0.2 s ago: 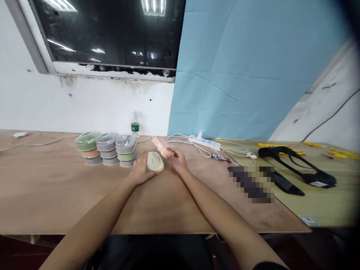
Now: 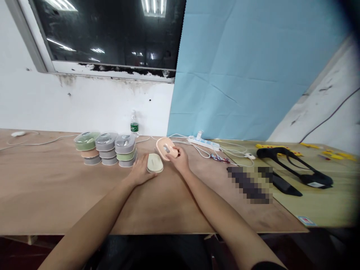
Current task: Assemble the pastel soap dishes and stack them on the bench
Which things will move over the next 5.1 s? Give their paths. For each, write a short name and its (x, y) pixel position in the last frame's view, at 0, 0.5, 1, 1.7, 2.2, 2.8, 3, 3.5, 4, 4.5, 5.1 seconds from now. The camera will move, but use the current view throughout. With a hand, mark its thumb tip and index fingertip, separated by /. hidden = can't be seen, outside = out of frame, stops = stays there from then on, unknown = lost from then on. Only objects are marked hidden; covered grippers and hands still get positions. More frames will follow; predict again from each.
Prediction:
peach soap dish shell: (166, 149) (180, 150) (175, 152) (175, 147) stops
cream soap dish tray: (155, 163) (155, 163) (155, 163) (155, 162) (155, 163) (154, 160) (156, 153) (190, 138) (186, 148) stops
left hand: (156, 174)/(149, 153) (156, 175)/(150, 156) (156, 175)/(151, 160) (156, 174)/(153, 162) (157, 175)/(154, 163) (156, 171)/(150, 164) (156, 167)/(152, 160) (139, 153)/(135, 142) (134, 151)/(128, 141) (135, 151)/(124, 138) (135, 151)/(125, 140)
right hand: (170, 154)/(174, 147) (177, 154)/(179, 143) (170, 160)/(170, 154) (172, 154)/(167, 150) (164, 155)/(164, 147) (161, 162)/(163, 153) (162, 160)/(163, 157) (193, 147)/(193, 145) (188, 153)/(187, 151) (187, 155)/(186, 153) (185, 156)/(186, 154)

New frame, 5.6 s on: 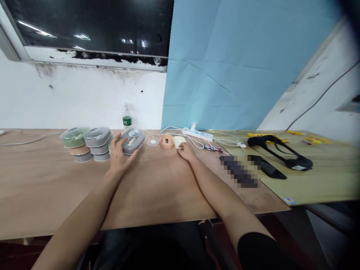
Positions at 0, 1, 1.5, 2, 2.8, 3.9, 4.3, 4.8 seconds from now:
gray soap dish shell: (133, 141) (153, 155) (151, 153) (149, 158) (151, 157) (152, 158) (152, 158) (150, 152)
clear soap dish lid: (133, 138) (154, 152) (153, 151) (149, 155) (150, 147) (152, 140) stops
left hand: (137, 150)/(127, 138) (150, 165)/(151, 151) (150, 164)/(151, 151) (147, 160)/(143, 147) (144, 154)/(138, 144) (148, 162)/(147, 149) (149, 163)/(148, 151) (143, 151)/(144, 154)
right hand: (179, 150)/(178, 148) (178, 147)/(179, 146) (177, 145)/(177, 143) (160, 158)/(157, 149) (162, 150)/(159, 145) (152, 140)/(154, 143) (153, 142)/(154, 139) (161, 154)/(160, 146)

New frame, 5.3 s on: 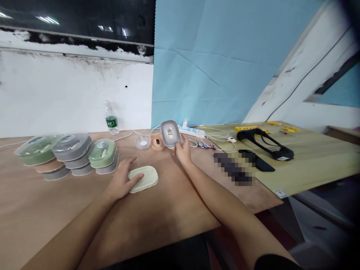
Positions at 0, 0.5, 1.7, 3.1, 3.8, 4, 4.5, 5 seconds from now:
gray soap dish shell: (170, 134) (161, 139) stops
cream soap dish tray: (143, 178) (143, 178) (145, 179) (145, 171) (158, 159) (172, 146) (178, 140) (177, 140)
left hand: (141, 174)/(137, 159) (145, 180)/(142, 163) (148, 191)/(146, 167) (146, 181)/(144, 163) (143, 182)/(142, 159) (141, 178)/(141, 163) (128, 167)/(127, 156) (119, 160)/(113, 146)
right hand: (176, 144)/(181, 135) (167, 140)/(175, 138) (159, 145)/(157, 143) (160, 154)/(158, 148) (170, 161)/(168, 160) (181, 148)/(181, 153) (184, 144)/(183, 140) (183, 148)/(181, 141)

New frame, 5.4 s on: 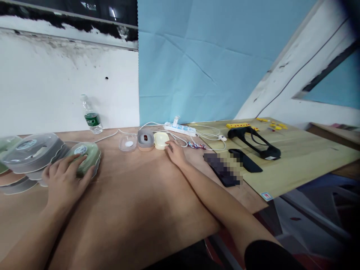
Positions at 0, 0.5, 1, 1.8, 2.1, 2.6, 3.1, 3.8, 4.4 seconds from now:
green soap dish shell: (84, 159) (85, 160) (87, 158) (139, 167) (141, 172) (135, 180) (132, 179) (130, 174) (135, 167)
clear soap dish lid: (83, 154) (85, 155) (86, 154) (139, 163) (142, 157) (140, 141) (126, 143) stops
left hand: (93, 166)/(87, 157) (94, 168)/(78, 156) (94, 167)/(79, 154) (139, 180)/(133, 156) (139, 186)/(128, 153) (129, 192)/(130, 166) (127, 194)/(128, 172) (126, 186)/(127, 171) (122, 173)/(126, 171)
right hand: (168, 147)/(165, 143) (165, 149)/(164, 144) (165, 149)/(165, 142) (149, 169)/(146, 155) (155, 157)/(151, 149) (152, 141)/(146, 135) (124, 146)/(129, 149) (134, 151)/(132, 147) (143, 169)/(143, 154)

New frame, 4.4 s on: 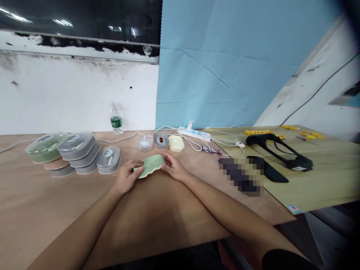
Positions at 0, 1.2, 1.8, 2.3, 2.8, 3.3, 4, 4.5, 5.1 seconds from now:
green soap dish shell: (151, 165) hidden (154, 164) (147, 156) (152, 132) (156, 134) (162, 137) stops
cream soap dish tray: hidden (188, 138) (178, 141) stops
gray soap dish shell: (109, 160) (109, 160) (109, 160) (109, 160) (109, 160) (109, 160) (109, 160) (107, 162) (137, 164)
clear soap dish lid: (109, 157) (109, 157) (109, 157) (109, 157) (109, 157) (109, 157) (109, 157) (108, 157) (138, 160)
right hand: (160, 166)/(159, 153) (191, 149)/(195, 143) (184, 150)/(183, 144) (182, 148)/(182, 145) (180, 151)/(180, 145) (180, 150)/(180, 145) (181, 150)/(180, 145) stops

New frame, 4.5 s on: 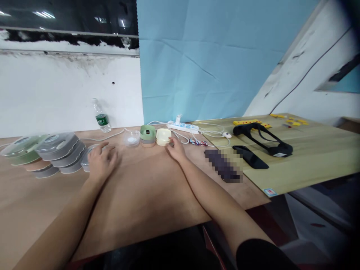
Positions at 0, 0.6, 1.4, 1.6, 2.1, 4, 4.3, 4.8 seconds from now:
gray soap dish shell: (92, 160) (123, 161) (138, 169) (138, 169) (138, 168) (133, 151) (135, 152) (138, 153)
clear soap dish lid: (92, 155) (123, 157) (116, 150) (114, 145) (132, 136) (127, 138) stops
left hand: (117, 153)/(115, 147) (129, 166)/(127, 155) (107, 146)/(115, 145) (101, 143)/(110, 141) (125, 129)/(125, 132) (130, 156)/(133, 155) (132, 158)/(134, 156) (134, 159)/(136, 157)
right hand: (167, 144)/(168, 138) (168, 144)/(170, 138) (144, 174)/(140, 157) (144, 175)/(140, 158) (146, 175)/(142, 157) (170, 142)/(177, 139) (171, 142)/(176, 139) (170, 141)/(171, 138)

